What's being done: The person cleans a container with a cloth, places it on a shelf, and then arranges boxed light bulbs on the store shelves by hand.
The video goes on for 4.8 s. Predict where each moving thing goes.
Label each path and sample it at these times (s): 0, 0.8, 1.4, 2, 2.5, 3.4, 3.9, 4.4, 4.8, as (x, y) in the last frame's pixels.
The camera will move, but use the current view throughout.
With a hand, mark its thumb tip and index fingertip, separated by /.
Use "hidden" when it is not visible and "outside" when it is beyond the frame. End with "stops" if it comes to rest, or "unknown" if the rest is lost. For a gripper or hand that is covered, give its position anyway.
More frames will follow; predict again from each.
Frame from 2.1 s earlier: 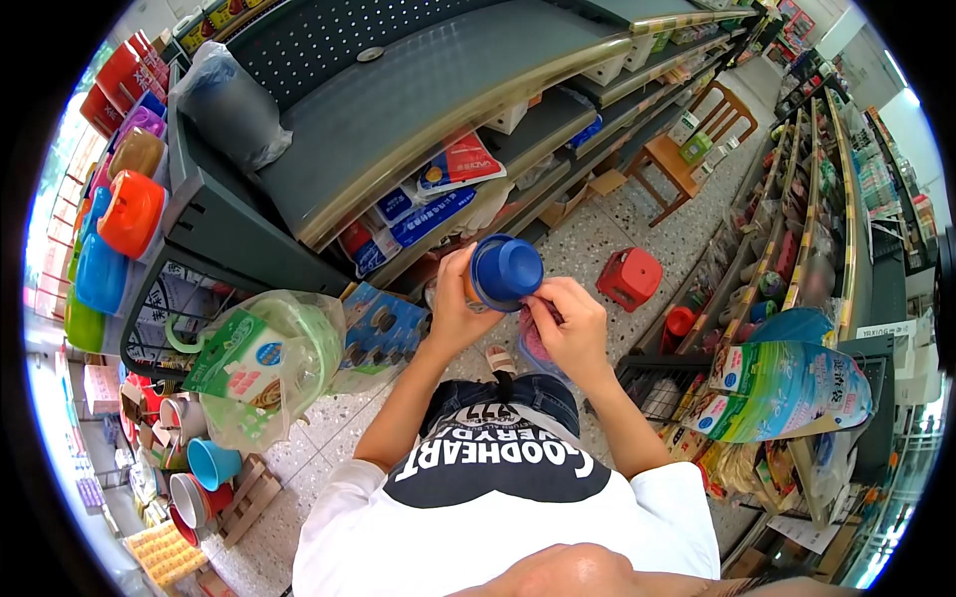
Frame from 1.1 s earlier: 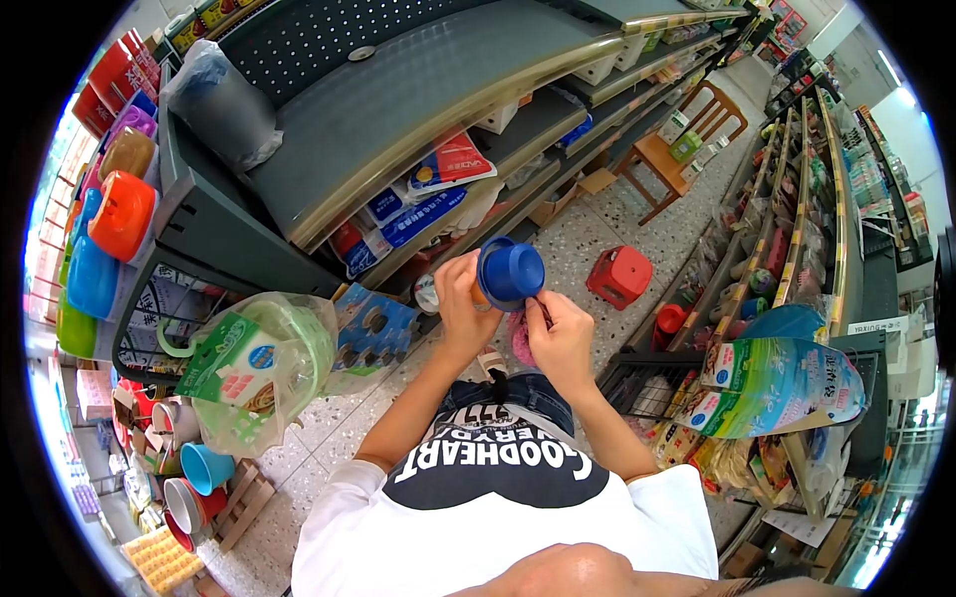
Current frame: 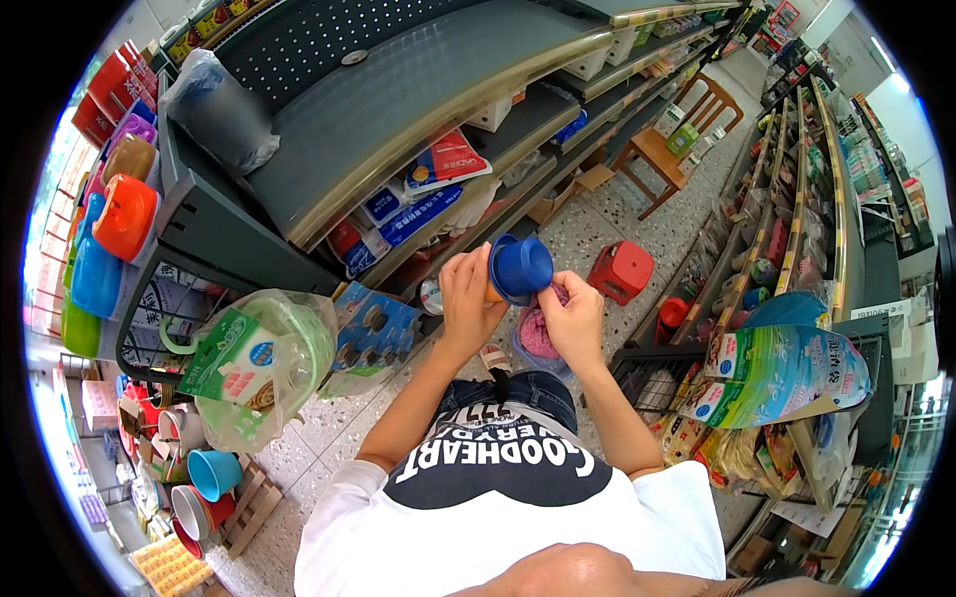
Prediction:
clear bottle with blue lid: (505, 275) (505, 276) (509, 274) (502, 277) (502, 265) (491, 271) (486, 280) (498, 289) (480, 279)
pink cleaning cloth: (539, 328) (544, 305) (526, 328) (540, 313) (523, 324) (517, 329) (573, 292) (545, 274) (559, 271)
left hand: (504, 298)/(488, 244) (506, 307)/(488, 242) (522, 292)/(490, 248) (521, 308)/(495, 249) (515, 288)/(482, 228) (511, 285)/(476, 243) (513, 314)/(492, 253) (512, 328)/(506, 265) (497, 315)/(479, 249)
right hand: (544, 285)/(545, 283) (544, 299)/(547, 282) (539, 301)/(540, 294) (549, 280)/(545, 269) (534, 292)/(534, 285) (528, 295)/(526, 286) (586, 273)/(589, 250) (562, 288)/(562, 266) (627, 275)/(615, 262)

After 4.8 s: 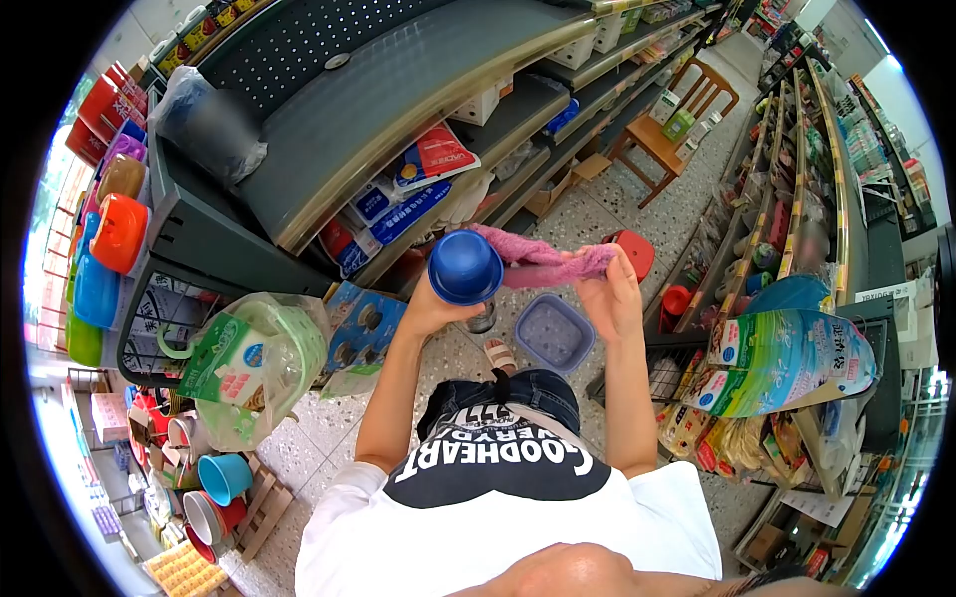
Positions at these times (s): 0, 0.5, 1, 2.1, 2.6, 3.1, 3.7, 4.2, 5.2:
clear bottle with blue lid: (466, 273) (483, 275) (489, 272) (492, 269) (491, 267) (485, 272) stops
pink cleaning cloth: (544, 261) (522, 298) (524, 300) (512, 317) (513, 311) (514, 308) (479, 308) (512, 320) (513, 308)
left hand: (484, 309)/(464, 243) (500, 310)/(477, 237) (504, 305)/(483, 239) (503, 298)/(476, 239) (506, 299)/(474, 236) (502, 296)/(464, 244) (497, 294)/(458, 245) (500, 296)/(454, 246) (508, 292)/(466, 240)
right hand: (613, 262)/(600, 249) (536, 291)/(524, 280) (535, 295)/(525, 282) (524, 306)/(518, 290) (527, 303)/(524, 288) (528, 287)/(526, 267) (490, 322)/(485, 307) (525, 288)/(522, 273) (524, 284)/(521, 272)

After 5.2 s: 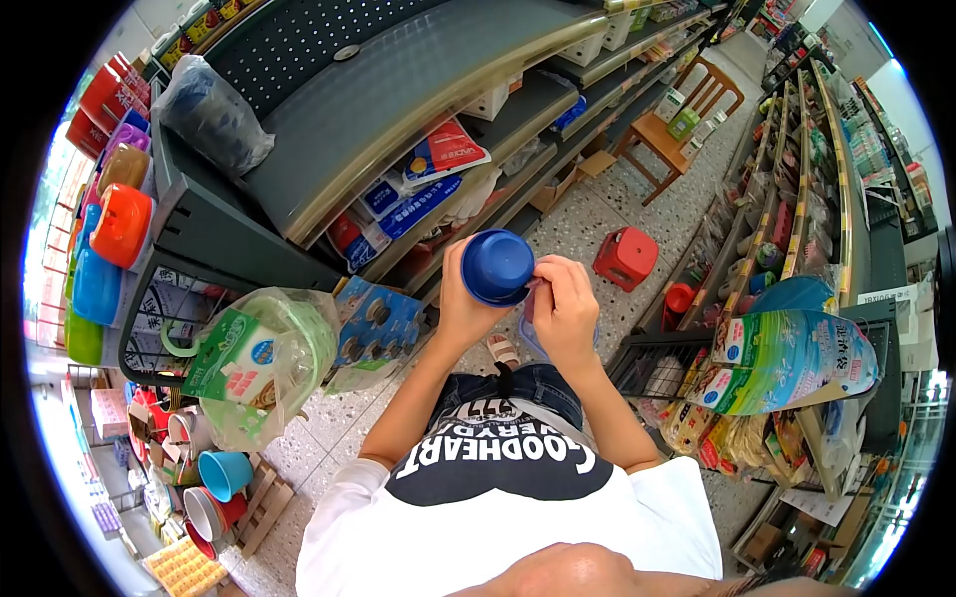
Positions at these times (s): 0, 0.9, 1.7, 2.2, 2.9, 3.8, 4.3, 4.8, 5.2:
pink cleaning cloth: (530, 304) (506, 310) (501, 326) (519, 294) (475, 313) (497, 332) (524, 288) (518, 315) (515, 322)
left hand: (523, 288)/(482, 235) (510, 283)/(474, 230) (516, 279)/(477, 238) (510, 288)/(471, 223) (525, 279)/(475, 226) (516, 285)/(457, 221) (519, 284)/(467, 218) (516, 285)/(479, 227) (514, 281)/(477, 233)
right hand: (541, 280)/(539, 269) (517, 296)/(531, 295) (516, 303)/(518, 303) (533, 289)/(536, 285) (483, 315)/(492, 320) (514, 304)/(516, 305) (528, 287)/(533, 272) (533, 300)/(529, 283) (526, 306)/(523, 297)

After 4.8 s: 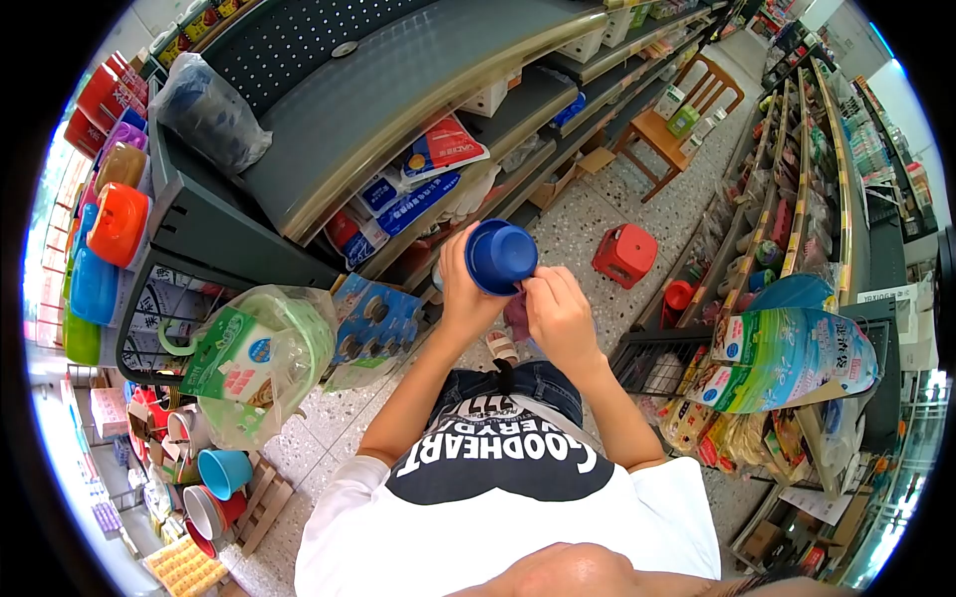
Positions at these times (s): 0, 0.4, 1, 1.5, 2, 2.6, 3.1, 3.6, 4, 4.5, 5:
clear bottle with blue lid: (497, 260) (496, 261) (485, 260) (463, 147) (216, 77) (199, 118) (223, 137) stops
pink cleaning cloth: (517, 312) (514, 320) (548, 293) (593, 266) (590, 224) (575, 211) (589, 205) (574, 239) (609, 295) (611, 286) (648, 258)
left hand: (515, 282)/(477, 223) (512, 278)/(475, 230) (510, 283)/(469, 227) (508, 197)/(419, 103) (246, 48)/(184, 82) (217, 87)/(175, 122) (385, 133)/(335, 125) (542, 262)/(545, 226) (568, 309)/(567, 301) (590, 268)/(584, 260) (636, 224)/(630, 216)
right hand: (532, 297)/(527, 280) (524, 303)/(521, 294) (595, 266)/(599, 261) (629, 234)/(633, 229) (608, 190)/(609, 183) (590, 180)/(590, 173) (600, 183)/(599, 175) (589, 233)/(588, 230) (645, 279)/(647, 274) (658, 289)/(660, 285) (666, 287)/(660, 272)

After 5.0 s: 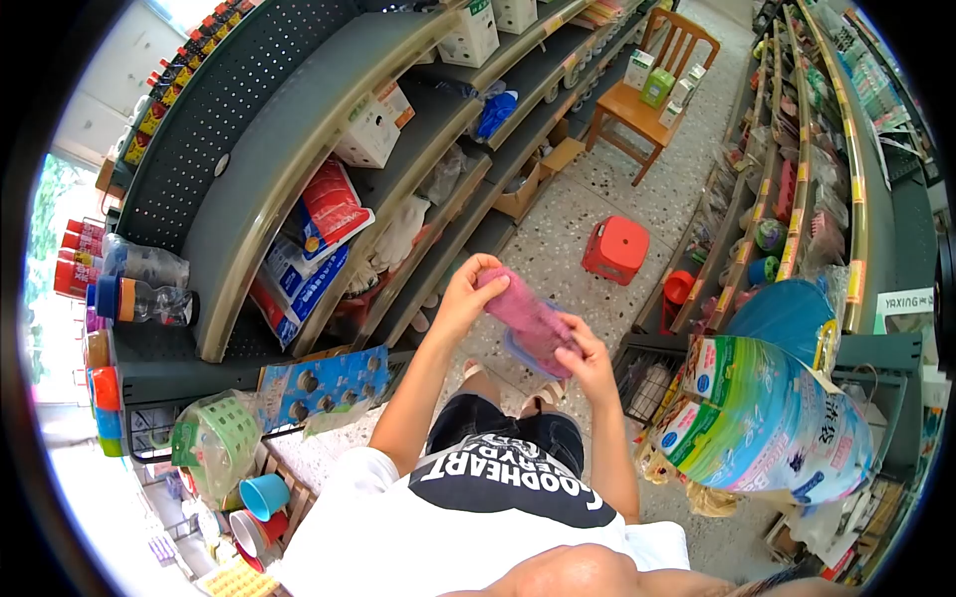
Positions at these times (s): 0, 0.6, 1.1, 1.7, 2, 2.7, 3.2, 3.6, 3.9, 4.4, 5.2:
pink cleaning cloth: (529, 318) (512, 202) (486, 164) (522, 74) (584, 56) (565, 43) (520, 48) (504, 51) (472, 55) (442, 73) (461, 90)
white and green 30W bulb box: (366, 136) (381, 148) (396, 132) (464, 87) (567, 74) (537, 53) (429, 102) (401, 136) (414, 123) (407, 130) (413, 105)
left hand: (507, 280)/(502, 269) (361, 143)/(348, 140) (390, 155)/(378, 147) (477, 124)/(424, 76) (564, 104)/(522, 48) (543, 72)/(492, 29) (451, 119)/(382, 104) (398, 143)/(358, 143) (410, 128)/(373, 124) (385, 126)/(356, 135) (504, 51)/(500, 44)
right hand: (556, 349)/(554, 328) (530, 189)/(531, 174) (495, 144)/(496, 132) (521, 79)/(519, 58) (592, 97)/(585, 45) (577, 72)/(558, 34) (524, 40)/(511, 33) (502, 38)/(488, 34) (469, 49)/(458, 41) (444, 82)/(440, 70) (507, 39)/(505, 29)

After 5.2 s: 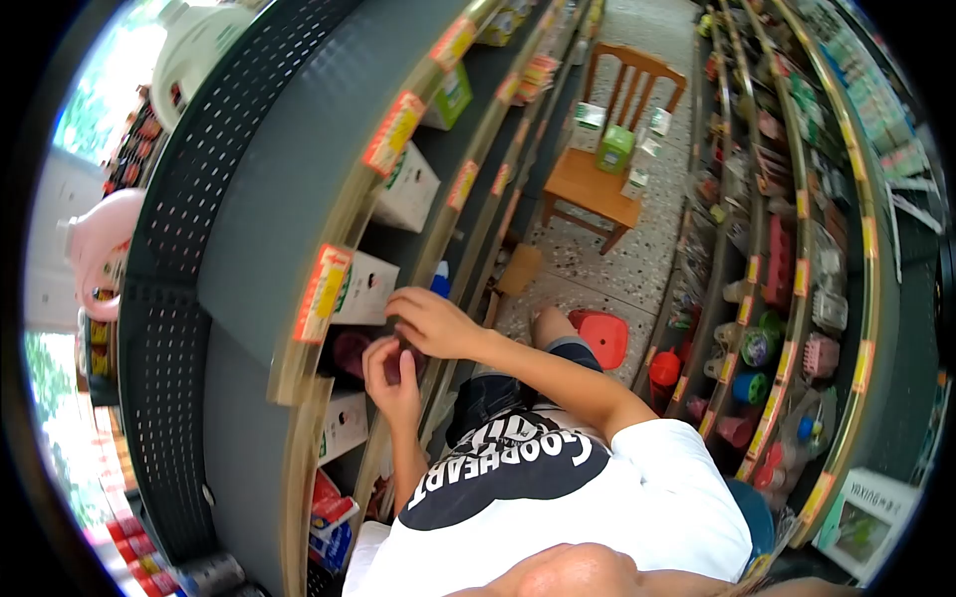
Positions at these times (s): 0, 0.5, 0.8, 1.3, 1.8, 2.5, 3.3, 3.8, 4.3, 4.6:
small white and green bulb box: (653, 143) (653, 143) (653, 143) (653, 143) (655, 144) (668, 92) outside (379, 17) (376, 26) (375, 28)
left hand: (404, 353)/(395, 342) (573, 200)/(573, 189) (613, 144)/(609, 139) (610, 121)/(601, 119) (663, 121)/(647, 113) (684, 82)/(665, 57) outside outside outside outside/(339, 3)
right hand: (401, 328)/(393, 313) (628, 194)/(630, 182) (661, 149)/(662, 141) (647, 110)/(647, 104) (673, 127)/(676, 121) (683, 83)/(683, 78) outside outside outside outside

